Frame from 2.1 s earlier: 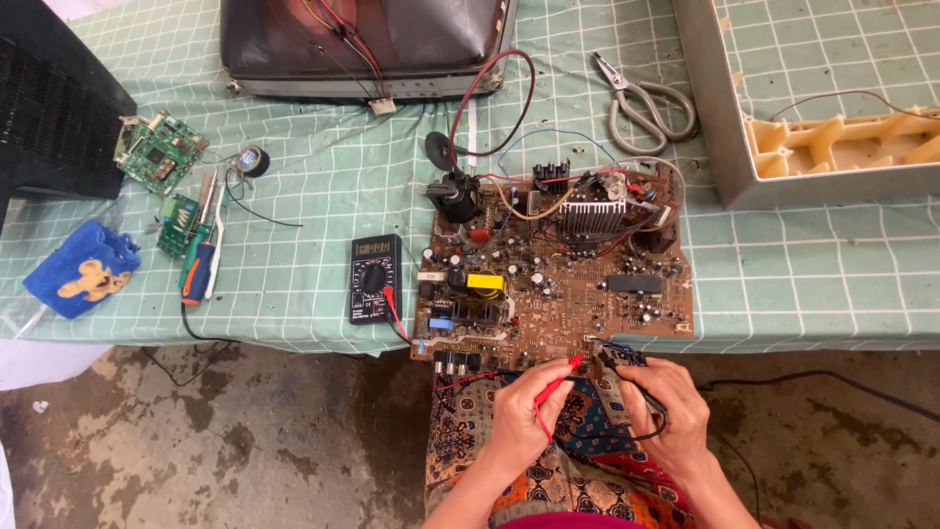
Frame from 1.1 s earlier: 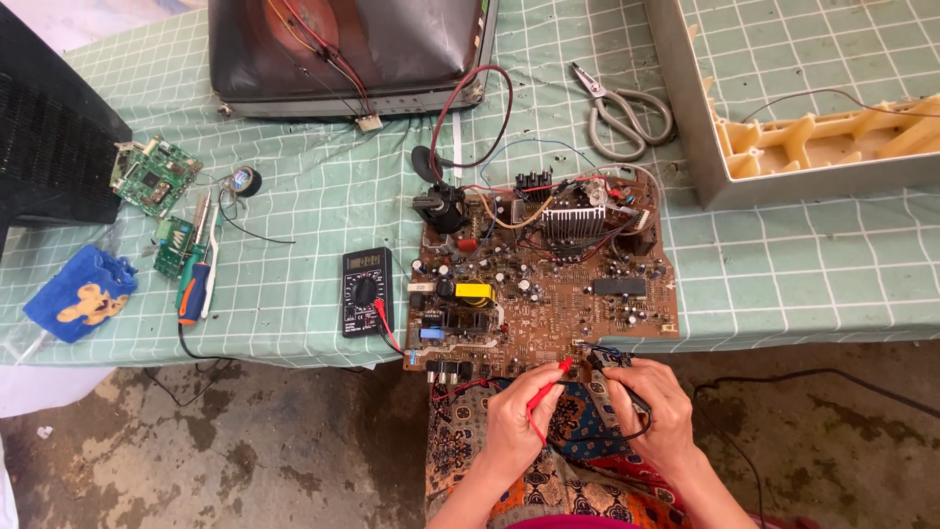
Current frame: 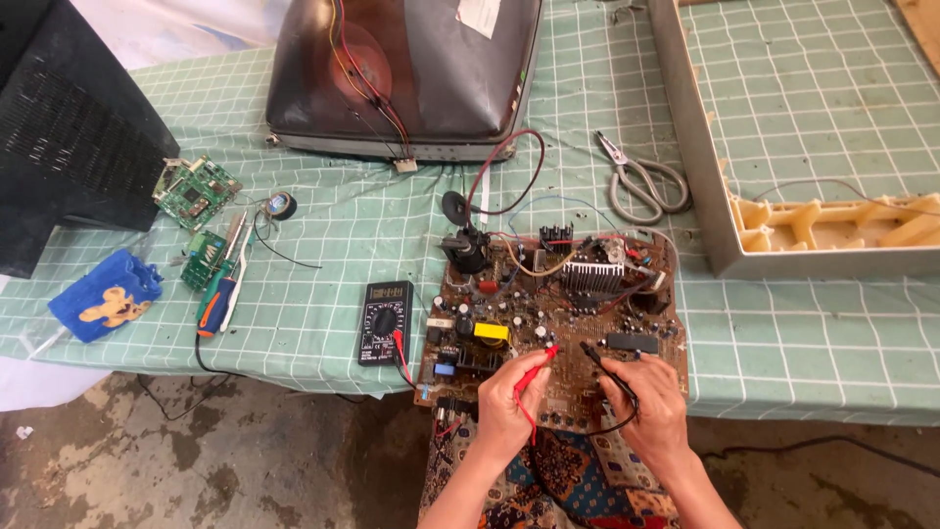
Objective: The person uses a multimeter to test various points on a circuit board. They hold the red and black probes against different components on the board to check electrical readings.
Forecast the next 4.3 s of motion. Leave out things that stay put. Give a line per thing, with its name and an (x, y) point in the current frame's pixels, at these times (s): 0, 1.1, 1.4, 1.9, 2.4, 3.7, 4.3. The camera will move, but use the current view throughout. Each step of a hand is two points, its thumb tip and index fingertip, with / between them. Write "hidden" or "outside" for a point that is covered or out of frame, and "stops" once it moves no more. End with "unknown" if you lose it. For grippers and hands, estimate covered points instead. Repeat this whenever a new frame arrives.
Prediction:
red multimeter probe: (535, 370) (448, 322) (431, 288) (468, 272) (470, 276) (468, 290) (511, 230)
black multimeter probe: (607, 372) (588, 334) (602, 289) (653, 285) (642, 282) (616, 221) (591, 221)
small brown circuit board with white socket: (617, 254) (617, 254) (617, 254) (617, 254) (617, 254) (601, 204) (590, 206)
left hand: (548, 371)/(550, 355) (454, 326)/(456, 311) (438, 300)/(431, 281) (478, 273)/(480, 253) (469, 273)/(468, 259) (470, 289)/(470, 276) (516, 229)/(521, 223)
right hand: (605, 380)/(606, 362) (588, 341)/(588, 331) (602, 294)/(610, 288) (684, 262)/(665, 301) (562, 316)/(570, 216) (626, 232)/(602, 151) (580, 218)/(578, 173)

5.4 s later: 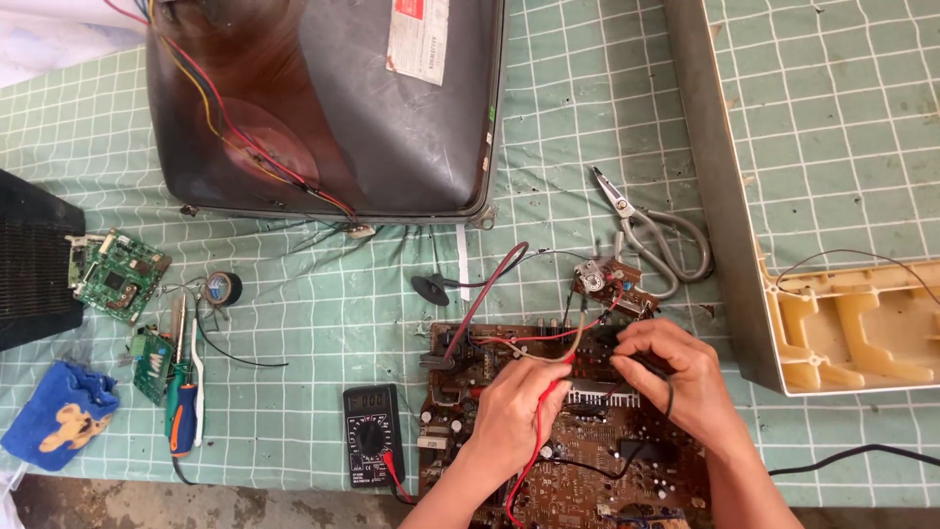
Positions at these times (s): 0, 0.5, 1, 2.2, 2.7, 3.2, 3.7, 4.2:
red multimeter probe: (558, 376) (561, 374) (561, 366) (563, 355) (558, 360) (559, 362) (568, 366) (572, 366)
black multimeter probe: (636, 357) (632, 341) (636, 343) (633, 340) (630, 338) (631, 341) stops
left hand: (564, 387)/(564, 369) (565, 387)/(566, 363) (565, 374)/(565, 354) (563, 361)/(563, 352) (558, 362)/(558, 355) (557, 364)/(557, 355) (567, 372)/(565, 360) (573, 374)/(572, 361)
right hand: (619, 367)/(622, 355) (626, 351)/(624, 333) (638, 340)/(638, 336) (627, 342)/(634, 337) (630, 342)/(634, 338) (628, 341)/(632, 337) (632, 340)/(639, 339) (641, 339)/(647, 339)

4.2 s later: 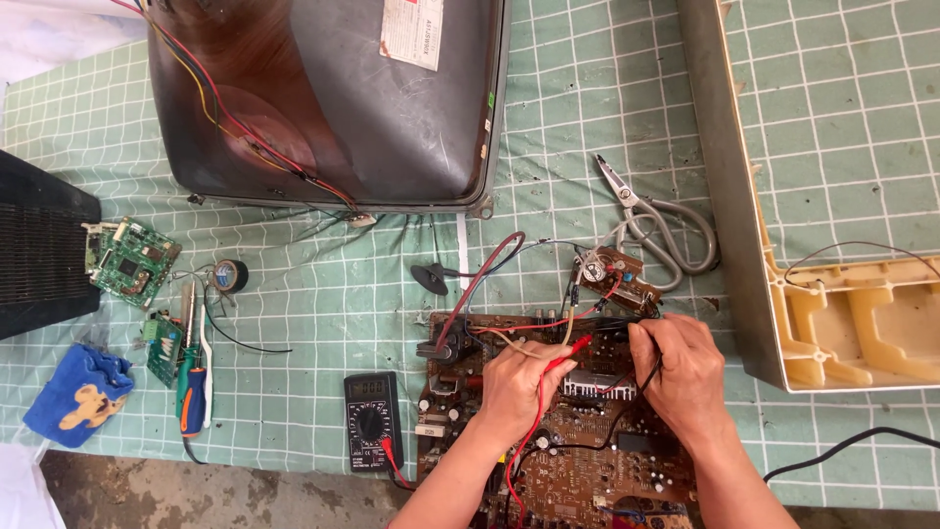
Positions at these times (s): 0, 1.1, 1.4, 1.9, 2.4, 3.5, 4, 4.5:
red multimeter probe: (567, 356) (557, 356) (486, 423) (448, 483) (440, 456) (462, 422) (474, 420) (457, 412)
black multimeter probe: (634, 329) (640, 327) (638, 328) (635, 320) (638, 315) (533, 409) (518, 420) (535, 408)
left hand: (568, 363)/(566, 350) (561, 363)/(559, 355) (485, 432)/(485, 420) (452, 495)/(445, 481) (443, 472)/(434, 457) (467, 429)/(460, 416) (485, 429)/(471, 415) (465, 417)/(454, 405)
right hand: (637, 329)/(643, 329) (633, 319)/(638, 328) (633, 329)/(640, 335) (635, 322)/(641, 325) (642, 322)/(647, 322) (529, 405)/(527, 398) (515, 419)/(510, 411) (527, 409)/(528, 403)

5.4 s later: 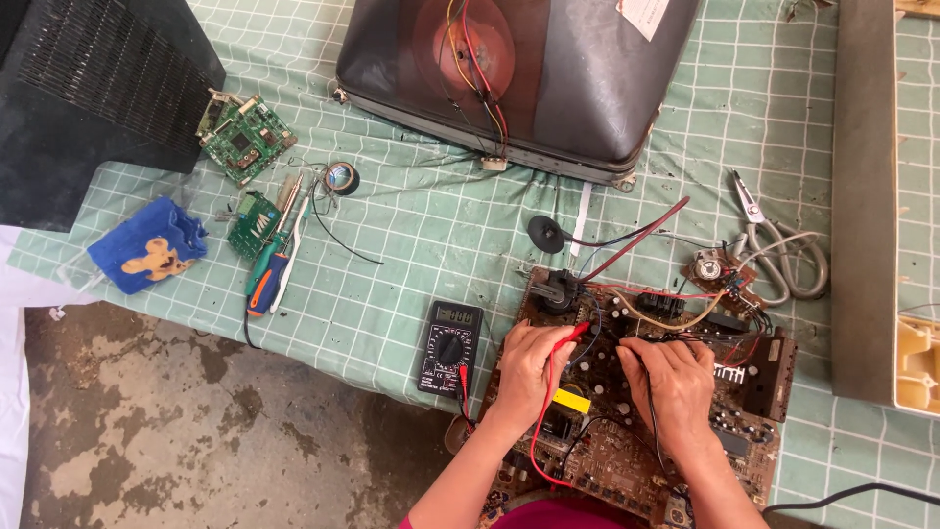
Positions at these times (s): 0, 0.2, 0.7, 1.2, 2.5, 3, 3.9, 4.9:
red multimeter probe: (570, 338) (570, 337) (570, 339) (571, 337) (565, 336) (568, 335) (565, 341) (579, 355)
black multimeter probe: (629, 350) (627, 350) (628, 351) (628, 349) (627, 344) (626, 347) (649, 357) (636, 364)
left hand: (572, 347)/(571, 331) (570, 344)/(571, 330) (571, 347)/(572, 330) (571, 347)/(574, 331) (570, 347)/(570, 331) (571, 348)/(573, 334) (562, 347)/(559, 340) (581, 357)/(584, 349)
right hand: (625, 346)/(628, 341) (626, 345)/(627, 340) (628, 346)/(627, 343) (627, 345)/(627, 341) (624, 345)/(628, 332) (623, 344)/(626, 335) (645, 350)/(644, 352) (633, 356)/(633, 359)

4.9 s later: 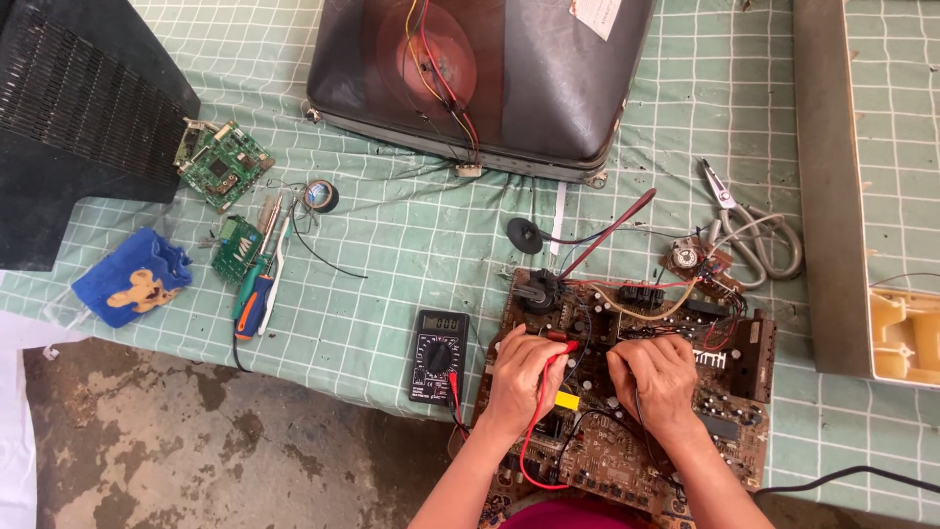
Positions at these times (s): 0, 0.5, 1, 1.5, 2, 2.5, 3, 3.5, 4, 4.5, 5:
red multimeter probe: (561, 353) (554, 354) (556, 382) (562, 384) (567, 383) (567, 381) (573, 384) (585, 390) (583, 386) (511, 372) (498, 380)
black multimeter probe: (618, 357) (619, 359) (641, 388) (631, 400) (634, 398) (636, 395) (648, 399) (640, 397) (640, 396) (643, 397) (638, 410)
left hand: (563, 355)/(566, 346) (553, 353)/(557, 345) (561, 382)/(561, 375) (565, 388)/(565, 376) (569, 384)/(572, 366) (570, 384)/(570, 368) (579, 388)/(580, 375) (590, 396)/(593, 385) (589, 396)/(591, 381) (508, 382)/(507, 370) (482, 390)/(485, 377)
right hand: (614, 350)/(615, 352) (614, 350)/(615, 354) (638, 377)/(637, 382) (624, 389)/(627, 392) (626, 387)/(630, 392) (627, 387)/(634, 389) (640, 392)/(647, 391) (634, 393)/(641, 390) (633, 397)/(638, 391) (636, 396)/(639, 389) (633, 416)/(635, 406)

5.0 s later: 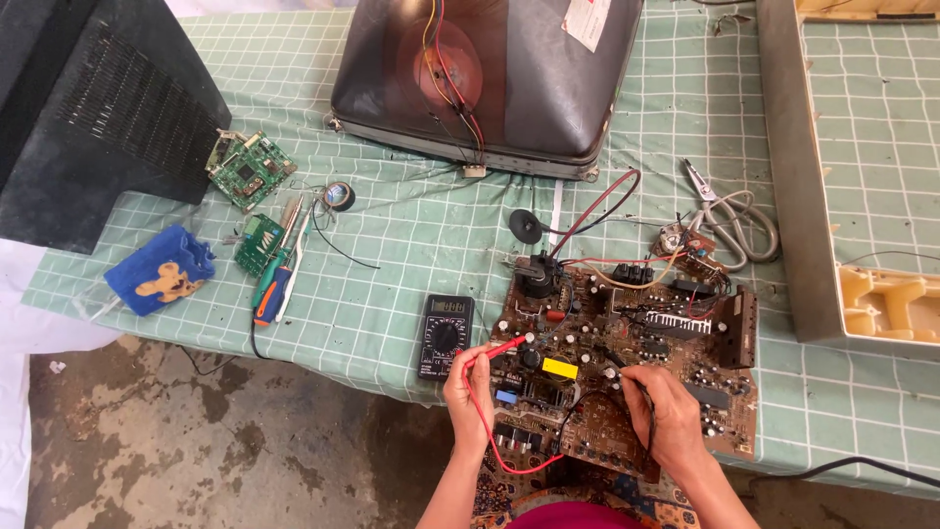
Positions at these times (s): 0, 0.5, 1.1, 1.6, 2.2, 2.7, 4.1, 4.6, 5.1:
red multimeter probe: (501, 350) (504, 357) (494, 370) (495, 367) (534, 355) (552, 354) (550, 346) (572, 344) (578, 342)
black multimeter probe: (630, 376) (622, 380) (566, 381) (623, 383) (611, 359) (600, 345) (647, 366) stops
left hand: (486, 359)/(489, 348) (492, 369)/(494, 356) (482, 376)/(486, 369) (483, 376)/(489, 366) (536, 358)/(534, 351) (553, 364)/(556, 353) (548, 362)/(546, 347) (572, 355)/(575, 341) (579, 352)/(580, 338)
right hand: (626, 383)/(627, 371) (622, 393)/(618, 375) (562, 388)/(562, 366) (617, 391)/(618, 366) (603, 362)/(601, 344) (593, 348)/(592, 338) (642, 372)/(640, 352) (643, 363)/(642, 349) (639, 362)/(637, 348)

